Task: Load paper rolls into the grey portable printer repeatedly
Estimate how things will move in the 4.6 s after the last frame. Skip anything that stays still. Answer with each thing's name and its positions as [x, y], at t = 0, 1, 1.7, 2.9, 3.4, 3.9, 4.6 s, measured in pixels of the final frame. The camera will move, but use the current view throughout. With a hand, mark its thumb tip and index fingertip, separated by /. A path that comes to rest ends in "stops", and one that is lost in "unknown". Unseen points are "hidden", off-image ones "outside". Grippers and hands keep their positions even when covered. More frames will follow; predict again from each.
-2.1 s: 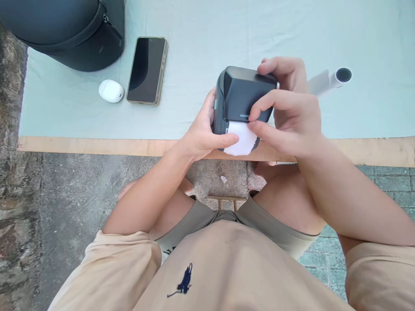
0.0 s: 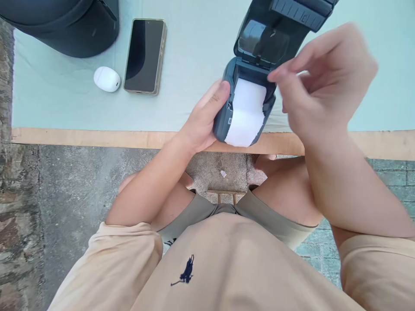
thick white paper roll with small core: [248, 102] [308, 78] [283, 87] [291, 88] stops
thin white paper roll with wide black core: [342, 68] [342, 68] [342, 68] [342, 68] [358, 57] [350, 40] [249, 91]
left hand: [223, 80]/[247, 85] [220, 64]/[252, 81] [218, 68]/[249, 81] [223, 67]/[251, 81] [225, 67]/[253, 80] [230, 78]/[243, 86] [238, 82]/[240, 83]
right hand: [274, 67]/[286, 77] [289, 79]/[290, 67] [264, 107]/[273, 63] [332, 85]/[383, 27] [329, 78]/[385, 22] [300, 77]/outside [260, 94]/[253, 100]

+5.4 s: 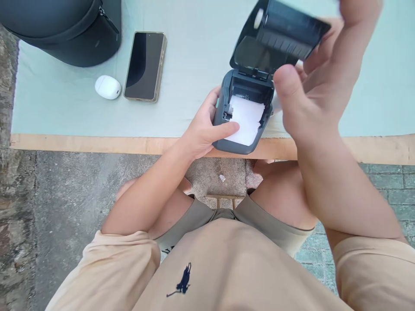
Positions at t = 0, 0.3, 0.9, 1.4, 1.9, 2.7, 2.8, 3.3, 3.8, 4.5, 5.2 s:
thin white paper roll with wide black core: [246, 117] [241, 130] [237, 141] [236, 133] [233, 136] [246, 113] [249, 115] hidden hidden [325, 82] [329, 83]
left hand: [253, 116]/[237, 91] [254, 117]/[237, 90] [239, 103]/[240, 96] [211, 83]/[238, 92] [210, 89]/[233, 94] [233, 99]/[241, 95] [235, 100]/[244, 97] [224, 93]/[239, 96] [215, 88]/[241, 93] [213, 81]/[244, 91] [216, 88]/[243, 92]
right hand: [284, 72]/outside [250, 113]/[243, 113] [246, 123]/[240, 92] [256, 117]/[245, 84] [247, 126]/[243, 83] [252, 114]/[250, 100] [249, 122]/[245, 99] unknown

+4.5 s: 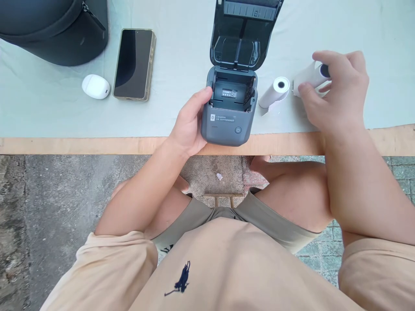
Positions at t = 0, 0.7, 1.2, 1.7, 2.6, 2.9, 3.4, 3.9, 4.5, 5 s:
thick white paper roll with small core: [275, 92] [275, 92] [278, 80] [282, 60] [223, 105] [229, 106] [229, 109] [234, 113] [233, 134] [227, 139]
left hand: [202, 78]/[233, 87] [206, 85]/[233, 88] [210, 88]/[232, 92] [215, 86]/[230, 92] [220, 89]/[227, 93] [230, 101]/[225, 89] [234, 99]/[222, 87] [235, 114]/[224, 82] [235, 125]/[223, 77] [220, 93]/[227, 94]
right hand: [296, 95]/[312, 54] [275, 101]/[293, 63] unknown

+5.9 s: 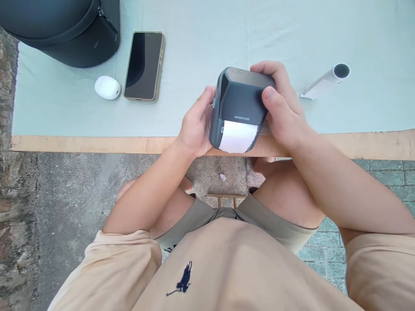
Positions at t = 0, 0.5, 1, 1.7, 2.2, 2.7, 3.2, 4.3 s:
thick white paper roll with small core: [238, 137] [233, 136] [245, 111] [245, 111] [293, 78] [292, 87] [291, 93] [286, 97]
left hand: [215, 77]/[237, 97] [212, 85]/[229, 94] [233, 90]/[244, 91] [236, 92]/[242, 94] [223, 95]/[239, 94] [213, 87]/[238, 89] stops
right hand: [258, 93]/[249, 73] [242, 134]/[250, 61] [291, 59]/[300, 56] [244, 117]/[240, 95] [280, 95]/[282, 72] unknown

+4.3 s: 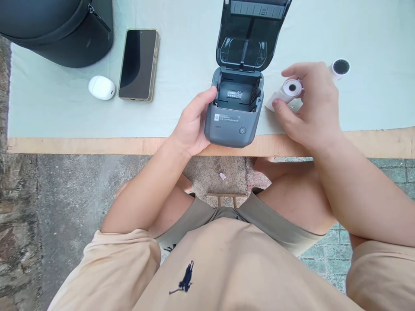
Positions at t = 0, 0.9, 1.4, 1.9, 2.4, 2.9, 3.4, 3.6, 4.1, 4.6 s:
thin white paper roll with wide black core: [337, 70] [342, 67] [324, 74] [348, 49] [270, 70] [238, 101] [235, 106] [235, 109] [237, 125] [230, 140]
left hand: [210, 87]/[236, 87] [208, 84]/[240, 87] [206, 84]/[238, 87] [208, 84]/[240, 87] [217, 87]/[236, 91] [227, 93]/[233, 92] [234, 103]/[231, 90] [236, 103]/[230, 88] [245, 112]/[229, 82] [229, 93]/[237, 93]
right hand: [272, 105]/[274, 80] [316, 82]/[351, 35] [303, 93]/[313, 53] [329, 72]/[359, 16] [257, 97]/[279, 54] [246, 97]/[246, 105] [242, 119]/[240, 114] [250, 115]/[251, 90] [251, 108]/[241, 102] [244, 124]/[235, 86]

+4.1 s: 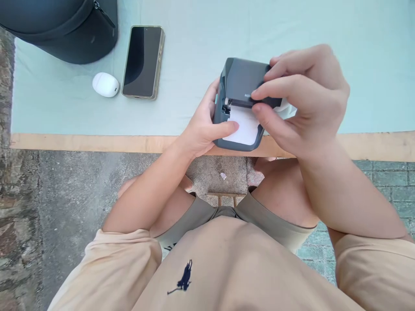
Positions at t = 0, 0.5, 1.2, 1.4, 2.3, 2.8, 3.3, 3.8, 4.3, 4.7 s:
thick white paper roll with small core: [285, 110] [285, 110] [285, 110] [285, 110] [285, 110] [285, 110] [285, 110] [285, 110] [285, 110] [294, 92]
thin white paper roll with wide black core: [242, 124] [234, 140] [239, 132] [239, 129] [244, 104] [248, 107] [387, 36] [345, 67] [334, 79] hidden
left hand: [251, 111]/[235, 81] [236, 92]/[243, 92] [217, 77]/[246, 86] [211, 83]/[237, 83] [227, 89]/[244, 88] [232, 94]/[244, 86] [227, 87]/[245, 83] [227, 86]/[246, 89] [226, 87]/[246, 88] [224, 88]/[244, 88]
right hand: [257, 108]/[248, 101] [250, 123]/[243, 85] [257, 113]/[247, 74] [256, 115]/[248, 73] [304, 56]/[298, 69] [255, 112]/[247, 96] [409, 25]/[350, 24] [320, 90]/[340, 60] [323, 103]/[358, 41] [282, 111]/[298, 64]

